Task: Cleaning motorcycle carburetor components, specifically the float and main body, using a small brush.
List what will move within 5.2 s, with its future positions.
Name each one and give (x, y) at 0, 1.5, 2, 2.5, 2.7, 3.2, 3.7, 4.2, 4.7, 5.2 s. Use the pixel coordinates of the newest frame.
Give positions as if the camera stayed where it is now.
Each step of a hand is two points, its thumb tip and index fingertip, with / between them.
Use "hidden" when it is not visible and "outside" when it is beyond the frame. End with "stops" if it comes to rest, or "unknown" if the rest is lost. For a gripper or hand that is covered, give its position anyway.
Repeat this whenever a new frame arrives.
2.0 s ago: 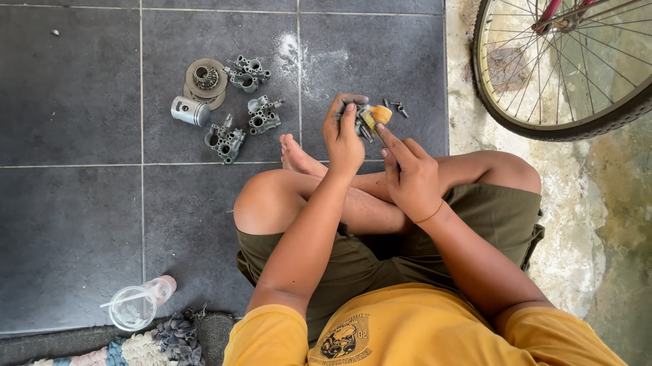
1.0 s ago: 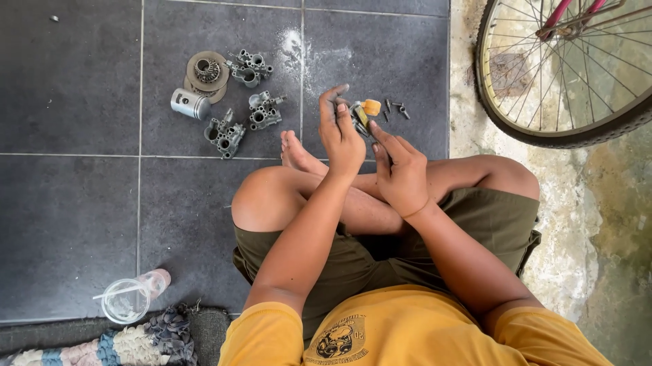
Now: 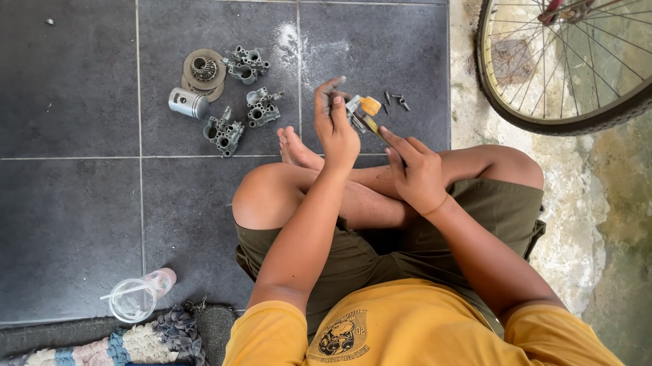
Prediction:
gray carburetor part with orange float: (352, 107) (376, 88) (370, 95) (367, 101) (365, 100) (363, 107) (373, 106) (367, 104) (364, 103) (362, 100)
small yellow brush: (389, 142) (429, 89) (402, 113) (403, 111) (398, 114) (398, 119) (411, 109) (406, 112) (401, 118) (402, 116)
left hand: (336, 99)/(343, 82) (386, 92)/(373, 77) (386, 101)/(372, 88) (378, 109)/(366, 91) (376, 107)/(365, 91) (372, 114)/(363, 98) (381, 116)/(370, 96) (376, 112)/(365, 93) (373, 111)/(363, 93) (370, 108)/(360, 90)
right hand: (390, 148)/(379, 130) (433, 93)/(422, 80) (400, 116)/(393, 98) (402, 112)/(396, 93) (397, 116)/(389, 99) (397, 118)/(387, 101) (410, 111)/(403, 95) (407, 113)/(396, 98) (401, 117)/(389, 105) (400, 118)/(390, 102)

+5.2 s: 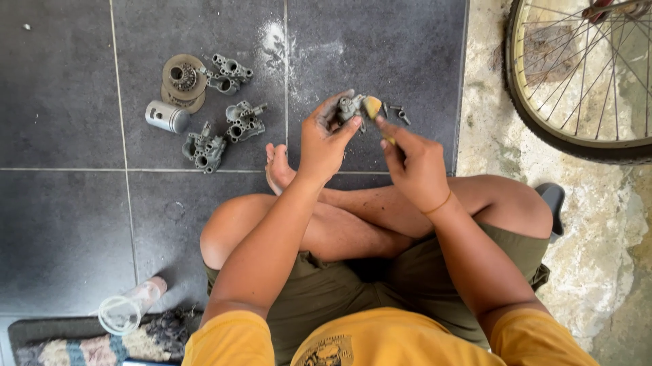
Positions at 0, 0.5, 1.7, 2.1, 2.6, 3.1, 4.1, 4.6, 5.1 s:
gray carburetor part with orange float: (351, 107) (352, 109) (357, 103) (357, 101) (356, 104) (353, 114) (366, 122) (374, 128) (377, 134)
small yellow brush: (390, 141) (391, 135) (391, 146) (395, 139) (390, 141) (420, 131) (446, 104) (425, 104) (429, 100)
left hand: (360, 118)/(351, 93) (362, 121)/(351, 94) (362, 115)/(344, 71) (363, 116)/(340, 72) (363, 118)/(343, 74) (363, 122)/(352, 104) (375, 128)/(367, 112) (384, 140)/(379, 115) (385, 145)/(380, 118)
right hand: (389, 142)/(378, 123) (391, 134)/(380, 113) (391, 143)/(380, 125) (396, 135)/(384, 117) (391, 142)/(380, 121) (419, 133)/(417, 120) (436, 118)/(435, 110) (403, 129)/(411, 122) (409, 123)/(415, 113)

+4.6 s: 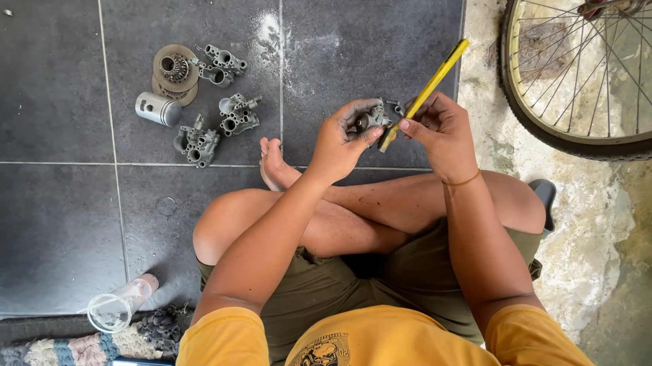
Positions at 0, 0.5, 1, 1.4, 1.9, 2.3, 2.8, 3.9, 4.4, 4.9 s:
gray carburetor part with orange float: (372, 118) (375, 124) (375, 128) (377, 132) (376, 128) stops
small yellow brush: (425, 94) (429, 89) (421, 90) (419, 90) (425, 87) (427, 83) (428, 85) (425, 80) (417, 86) (420, 85)
left hand: (382, 130)/(377, 104) (383, 135)/(378, 108) (381, 140)/(382, 115) (384, 146)/(385, 116) (382, 141)/(380, 117) (379, 138)/(375, 115) (380, 140)/(376, 116) (379, 140)/(377, 119) (374, 131)/(373, 116) (378, 134)/(377, 119)
right hand: (402, 119)/(410, 112) (408, 113)/(414, 102) (405, 118)/(408, 109) (405, 117)/(407, 109) (407, 111)/(412, 103) (408, 106)/(415, 100) (405, 105)/(412, 101) (403, 101)/(409, 96) (396, 110)/(403, 108) (397, 112)/(405, 107)

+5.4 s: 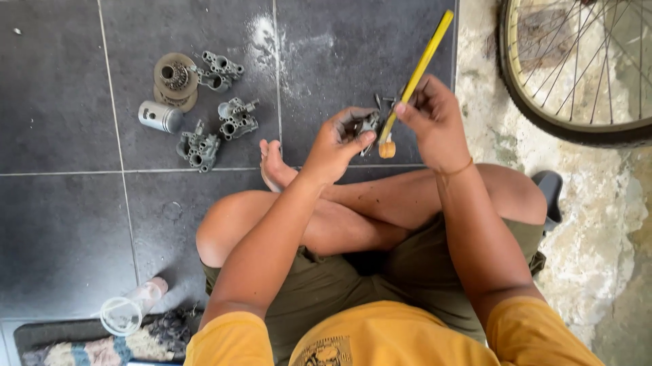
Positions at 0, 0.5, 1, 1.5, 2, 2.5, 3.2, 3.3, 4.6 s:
gray carburetor part with orange float: (367, 127) (371, 125) (365, 123) (363, 126) (360, 127) (362, 129) (365, 113) (362, 124) (363, 123)
small yellow brush: (415, 79) (429, 70) (416, 77) (406, 81) (410, 84) (412, 88) (419, 69) (409, 86) (445, 68)
left hand: (376, 134)/(374, 117) (373, 137)/(375, 115) (371, 130)/(370, 114) (370, 120)/(366, 117) (369, 120)/(365, 118) (361, 118)/(362, 121) (368, 125)/(366, 115) (369, 127)/(367, 115) (361, 126)/(361, 102)
right hand: (395, 104)/(404, 102) (407, 101)/(413, 76) (395, 108)/(400, 87) (388, 113)/(398, 108) (386, 114)/(397, 106) (386, 121)/(395, 102) (388, 115)/(398, 100) (390, 114)/(399, 98) (417, 96)/(426, 81)

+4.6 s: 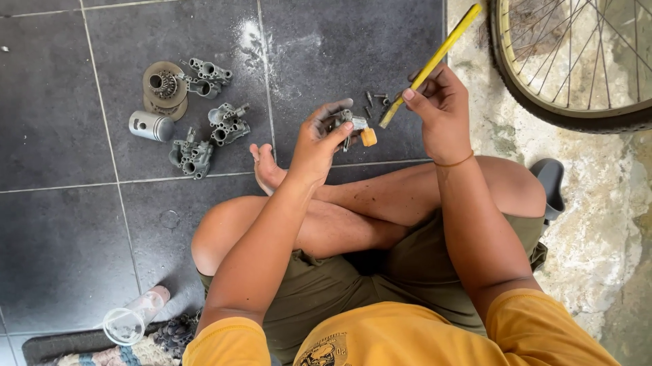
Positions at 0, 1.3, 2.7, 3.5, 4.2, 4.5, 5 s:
gray carburetor part with orange float: (352, 123) (352, 120) (343, 123) (329, 118) (324, 125) stops
small yellow brush: (431, 65) (433, 91) (378, 153) (354, 164) (354, 153) (350, 153) (345, 154)
left hand: (351, 126)/(350, 103) (365, 135)/(361, 111) (329, 113)/(341, 114) (314, 113)/(319, 96) (312, 122)/(315, 91) (317, 116)/(314, 87) (310, 118)/(312, 90)
right hand: (405, 94)/(413, 79) (403, 102)/(420, 92) (369, 141)/(353, 132) (363, 172)/(335, 136) (360, 166)/(347, 133) (357, 168)/(340, 134) (354, 169)/(336, 132)

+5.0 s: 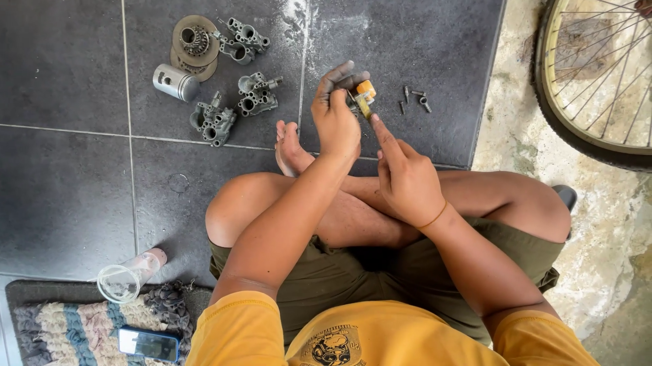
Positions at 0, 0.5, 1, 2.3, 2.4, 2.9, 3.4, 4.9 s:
left hand: (343, 96)/(351, 66) (332, 90)/(338, 61) (340, 94)/(350, 65) (332, 88)/(339, 55) (334, 87)/(339, 54) (333, 88)/(338, 55) (328, 83)/(338, 53) (331, 80)/(335, 49)

